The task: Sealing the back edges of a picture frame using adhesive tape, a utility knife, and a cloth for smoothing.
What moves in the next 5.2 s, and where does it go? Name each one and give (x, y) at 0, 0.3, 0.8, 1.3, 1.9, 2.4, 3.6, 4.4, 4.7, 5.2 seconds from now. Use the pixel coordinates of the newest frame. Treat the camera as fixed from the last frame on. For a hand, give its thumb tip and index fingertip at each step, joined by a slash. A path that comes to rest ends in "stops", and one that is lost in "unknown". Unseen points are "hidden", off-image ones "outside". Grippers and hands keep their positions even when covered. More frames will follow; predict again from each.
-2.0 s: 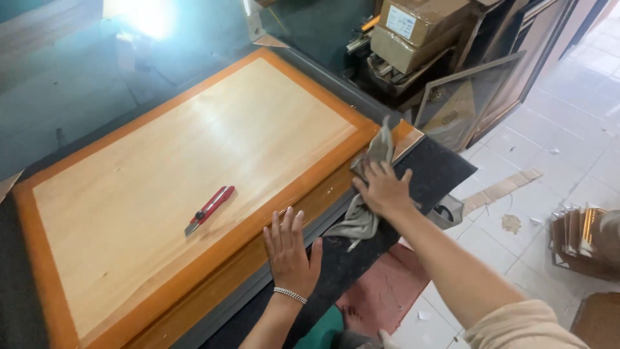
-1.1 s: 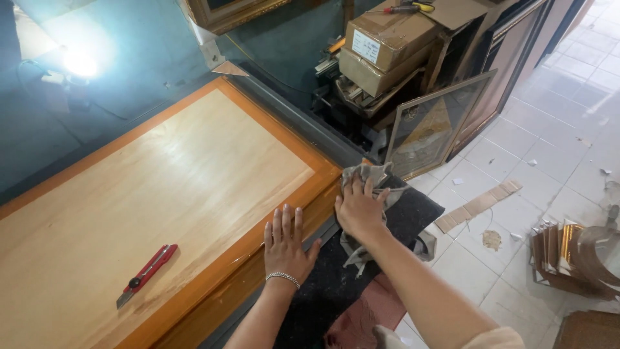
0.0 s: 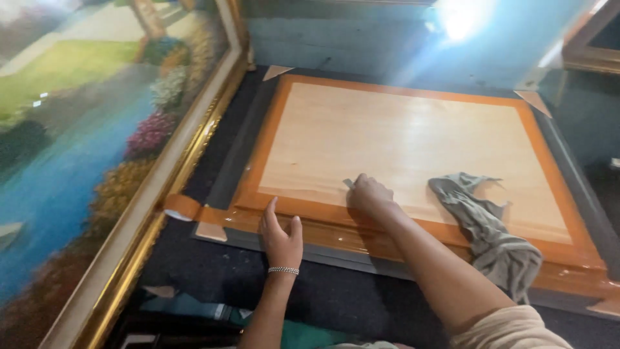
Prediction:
gray cloth: (486, 228) (486, 228) (486, 228) (486, 228) (486, 228) (486, 228) (483, 195) (441, 175) stops
red utility knife: (360, 190) (272, 213) (203, 226) (202, 226) (222, 234) (275, 226) (349, 192) stops
roll of brown tape: (181, 207) (181, 207) (181, 207) (181, 207) (166, 202) (174, 227) (410, 222) (553, 245) (555, 261) (556, 278)
left hand: (292, 217)/(274, 197) (231, 237)/(210, 222) (168, 248)/(149, 237) (180, 258)/(171, 236) (158, 220)/(163, 195) (166, 246)/(163, 226) (411, 249)/(415, 224) (552, 266)/(560, 241) (557, 276)/(565, 253) (577, 303)/(573, 275)
right hand: (351, 200)/(360, 191) (257, 205)/(273, 211) (186, 219)/(197, 224) (183, 215)/(197, 224) (204, 227)/(216, 236) (252, 233)/(270, 219) (505, 196)/(519, 179) (589, 243)/(579, 246) outside outside

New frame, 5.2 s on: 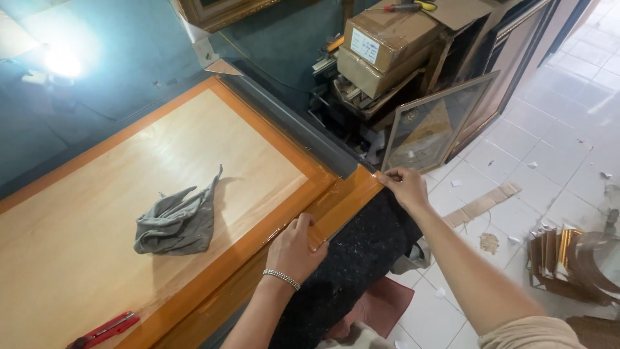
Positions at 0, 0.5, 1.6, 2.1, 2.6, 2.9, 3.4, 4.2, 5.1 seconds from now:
roll of brown tape: (308, 236) (311, 237) (311, 235) (311, 235) (311, 228) (311, 228) (310, 227) (220, 328) outside
left hand: (328, 247)/(313, 225) (331, 243)/(311, 231) (327, 244)/(312, 231) (327, 242)/(312, 230) (321, 231)/(314, 225) (319, 231)/(314, 227) (319, 232)/(313, 225) outside/(209, 312) outside
right hand: (375, 175)/(383, 174) (373, 176)/(377, 175) (375, 179)/(379, 178) (383, 179)/(386, 176) (355, 212)/(352, 188) (365, 205)/(364, 181) (362, 201)/(362, 178) (357, 221)/(354, 197) outside/(217, 330)

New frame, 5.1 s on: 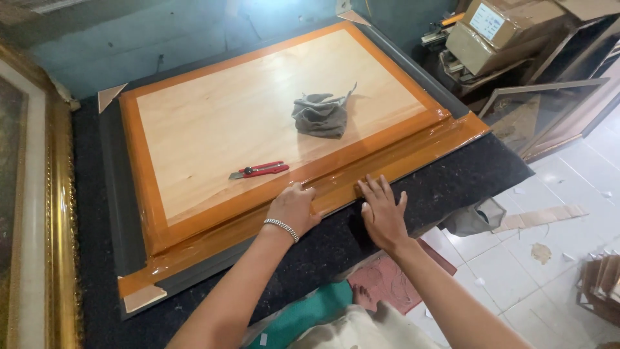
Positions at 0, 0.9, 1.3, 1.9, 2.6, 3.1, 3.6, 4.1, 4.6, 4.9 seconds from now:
roll of brown tape: (310, 206) (311, 198) (312, 198) (312, 197) (305, 210) (145, 276) (91, 314) (71, 325) (80, 325) (80, 326)
left hand: (321, 215)/(312, 201) (321, 211)/(311, 199) (323, 211)/(312, 196) (322, 207)/(312, 195) (307, 222)/(302, 195) (143, 293)/(150, 257) (93, 303)/(87, 295) (87, 312)/(50, 323) (101, 312)/(52, 324) (104, 311)/(49, 325)
right hand: (366, 204)/(358, 183) (360, 205)/(353, 181) (354, 212)/(345, 187) (326, 226)/(323, 200) (318, 231)/(322, 200) (327, 235)/(323, 199) (322, 233)/(322, 199) stops

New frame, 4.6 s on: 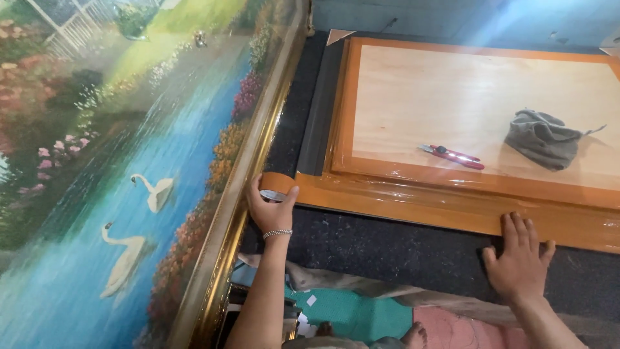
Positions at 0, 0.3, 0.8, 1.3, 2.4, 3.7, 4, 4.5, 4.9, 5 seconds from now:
red utility knife: (453, 156) (453, 156) (453, 156) (453, 156) (409, 156) (284, 224) (296, 237) (298, 181) (296, 179) (319, 170)
roll of brown tape: (276, 187) (276, 188) (275, 188) (275, 189) (274, 189) (276, 185) (276, 187) (260, 209) (265, 209) (274, 203)
left hand: (294, 187)/(261, 175) (294, 188)/(261, 174) (293, 192)/(259, 176) (294, 195)/(257, 176) (283, 189)/(261, 177) (281, 187)/(262, 177) (280, 189)/(260, 175) (273, 226)/(257, 228) (279, 227)/(260, 232) (290, 220)/(270, 223)
right hand: (488, 246)/(507, 216) (489, 246)/(508, 215) (474, 243)/(499, 215) (300, 223)/(313, 189) (402, 169)/(411, 163) (278, 213)/(274, 233) (283, 229)/(284, 243) (293, 194)/(306, 187) (288, 208)/(310, 188) (305, 192)/(327, 177)

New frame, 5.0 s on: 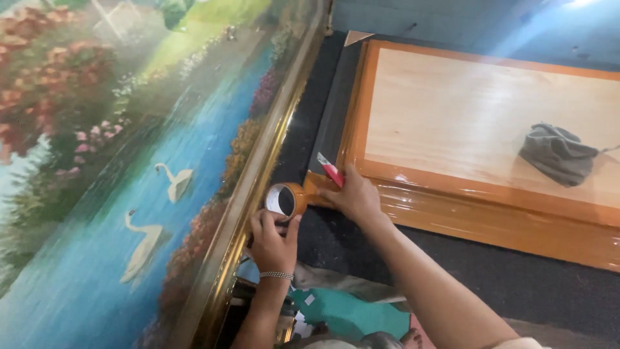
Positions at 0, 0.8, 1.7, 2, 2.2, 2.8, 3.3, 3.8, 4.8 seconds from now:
gray cloth: (558, 154) (599, 146) (613, 246) (456, 214) (490, 229) (358, 201) (372, 205) (343, 199) (502, 237)
red utility knife: (332, 172) (464, 174) stops
roll of brown tape: (286, 201) (458, 138) (497, 143) stops
left hand: (302, 219)/(282, 221) (476, 154)/(458, 146) (478, 265)/(484, 229) (390, 241)/(384, 208) (355, 228)/(345, 197) (321, 223)/(301, 190) (321, 224)/(297, 196) (316, 225)/(292, 195) (371, 238)/(362, 206)
right hand: (318, 193)/(341, 179) (533, 159)/(545, 128) (533, 253)/(543, 232) (397, 225)/(397, 208) (441, 240)/(444, 223) (327, 215)/(323, 196) (360, 227)/(346, 216) (320, 219)/(312, 207) (459, 238)/(460, 229)

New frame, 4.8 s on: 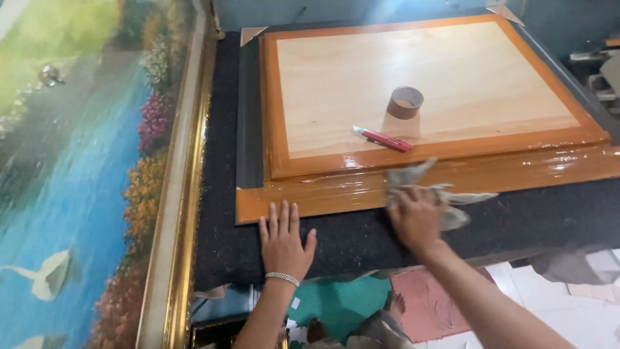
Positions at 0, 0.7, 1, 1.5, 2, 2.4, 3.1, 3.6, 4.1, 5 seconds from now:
gray cloth: (424, 192) (531, 187) (460, 186) outside outside outside outside outside outside outside
left hand: (314, 233)/(297, 204) (357, 220)/(340, 197) (440, 202)/(424, 180) (525, 198)/(505, 178) (596, 178)/(586, 160) (564, 201)/(594, 152) (579, 201)/(595, 160) (580, 200)/(591, 161) (583, 198)/(587, 156) (578, 201)/(576, 161)
right hand: (393, 203)/(392, 194) (498, 178)/(498, 180) (425, 203)/(419, 187) (612, 161)/(606, 160) outside (586, 180)/(583, 168) outside outside (619, 170)/(608, 163) (599, 171)/(599, 162)

